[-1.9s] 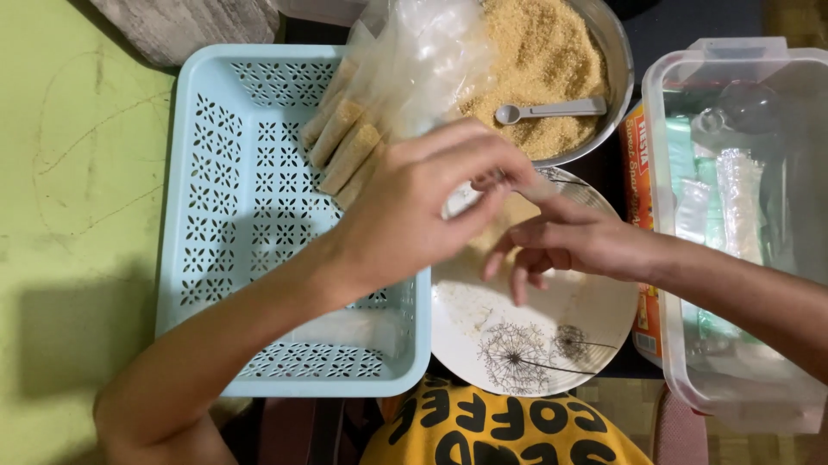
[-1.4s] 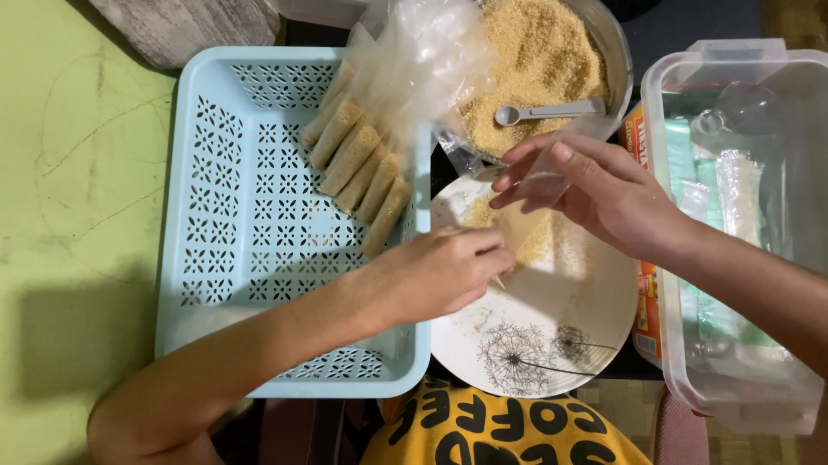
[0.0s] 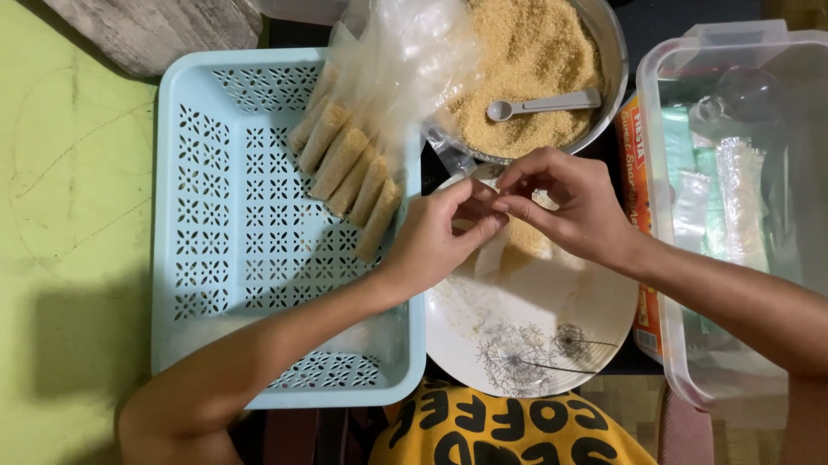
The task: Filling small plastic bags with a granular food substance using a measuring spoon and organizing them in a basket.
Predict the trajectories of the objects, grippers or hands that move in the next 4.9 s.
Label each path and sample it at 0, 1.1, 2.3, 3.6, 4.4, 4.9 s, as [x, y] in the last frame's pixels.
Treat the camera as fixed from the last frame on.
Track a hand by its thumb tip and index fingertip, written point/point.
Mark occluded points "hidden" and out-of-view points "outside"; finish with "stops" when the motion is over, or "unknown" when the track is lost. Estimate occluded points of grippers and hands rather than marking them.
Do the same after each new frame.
gray measuring spoon: [542, 105] [542, 105] [542, 105] [537, 105] [588, 31] [581, 74]
small clear plastic bag: [492, 245] [495, 272] [491, 273] [496, 264] [496, 262] [498, 255]
left hand: [503, 218]/[505, 207] [505, 226]/[504, 211] [506, 227]/[503, 212] [512, 245]/[508, 232] [504, 243]/[515, 227] [505, 238]/[514, 225]
right hand: [496, 203]/[499, 180] [500, 226]/[500, 195] [492, 204]/[501, 190] [540, 107]/[549, 89] [575, 21]/[598, 18] [574, 70]/[567, 70]

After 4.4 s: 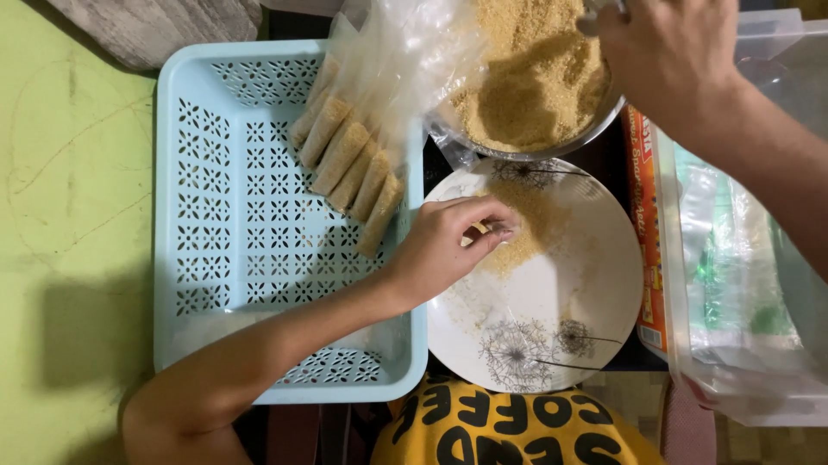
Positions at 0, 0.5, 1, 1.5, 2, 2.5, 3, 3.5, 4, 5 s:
gray measuring spoon: [598, 19] [590, 64] [552, 91] [556, 100] [561, 164] [557, 171] [585, 140] [544, 110] [574, 160] [563, 102]
small clear plastic bag: [501, 258] [503, 251] [502, 247] [501, 243] [499, 237] [498, 238] [500, 235] stops
left hand: [510, 238]/[521, 222] [510, 234]/[520, 220] [498, 227]/[517, 214] [497, 225]/[514, 213] [486, 223]/[493, 220] [487, 226]/[498, 219] [495, 231]/[510, 207] [511, 233]/[517, 203] [501, 233]/[509, 203] [508, 231]/[513, 192]
right hand: [584, 9]/[608, 6] [582, 61]/[575, 60] [560, 82]/[551, 74] [557, 101]/[559, 93] [573, 172]/[565, 149] [564, 170]/[563, 158] [573, 157]/[572, 151] [529, 113]/[531, 105] [575, 172]/[566, 152] [567, 101]/[569, 93]

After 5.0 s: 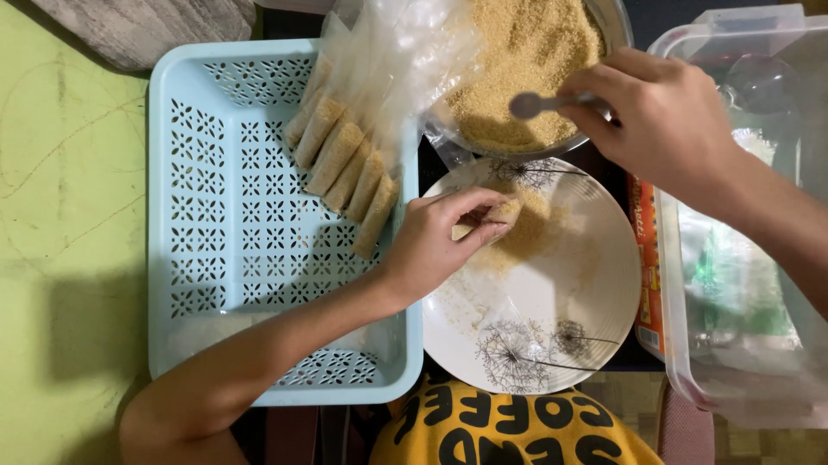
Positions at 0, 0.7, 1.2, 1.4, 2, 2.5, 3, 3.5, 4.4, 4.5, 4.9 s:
gray measuring spoon: [559, 102] [557, 122] [555, 173] [552, 174] [528, 215] [531, 168] [532, 113] [569, 139] [562, 167] [571, 153] [530, 103]
left hand: [503, 233]/[508, 195] [506, 230]/[510, 196] [497, 230]/[496, 216] [497, 232]/[499, 207] [501, 233]/[512, 203] [499, 235]/[504, 206] [510, 238]/[504, 205] [510, 241]/[503, 202] [510, 239]/[500, 205] [501, 238]/[495, 216] [511, 241]/[505, 209]
right hand: [564, 102]/[566, 93] [558, 124]/[553, 115] [560, 180]/[555, 161] [556, 176]/[559, 160] [526, 213]/[509, 213] [526, 184]/[513, 158] [518, 118]/[525, 99] [565, 152]/[563, 130] [562, 161]/[560, 161] [560, 156]/[564, 147] [522, 98]/[525, 93]

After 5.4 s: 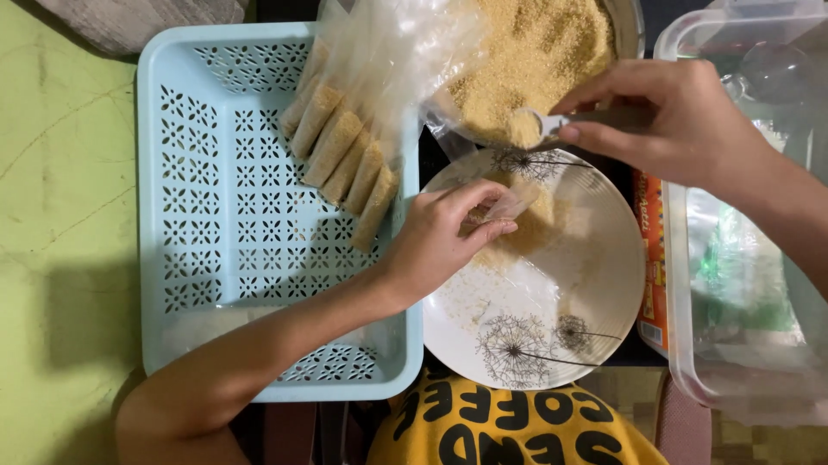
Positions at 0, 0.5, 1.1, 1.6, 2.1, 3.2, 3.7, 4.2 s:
gray measuring spoon: [573, 123] [572, 161] [572, 99] [542, 102] [586, 152] [541, 68] [557, 111] [585, 167]
left hand: [515, 229]/[510, 193] [507, 229]/[508, 200] [515, 229]/[512, 199] [515, 229]/[514, 202] [506, 227]/[508, 199] [514, 229]/[513, 208] [516, 230]/[518, 200] [507, 231]/[501, 206]
right hand: [564, 138]/[561, 114] [577, 167]/[577, 148] [584, 92]/[577, 91] [526, 104]/[523, 93] [591, 165]/[582, 140] [536, 65]/[537, 53] [551, 123]/[544, 101] [587, 179]/[578, 157]

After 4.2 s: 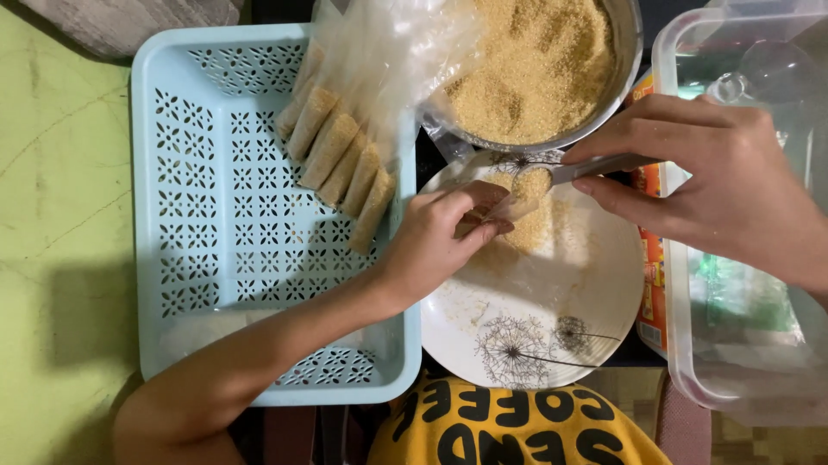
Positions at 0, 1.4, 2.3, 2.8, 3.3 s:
gray measuring spoon: [580, 169] [570, 154] [550, 116] [522, 104] [587, 166]
left hand: [502, 232]/[496, 208] [500, 234]/[501, 196] [511, 230]/[510, 203] [512, 231]/[514, 207] [501, 230]/[506, 202]
right hand: [582, 181]/[573, 159] [575, 161]/[557, 139] [557, 107]/[551, 111] [520, 104]/[511, 92] [587, 180]/[574, 152]

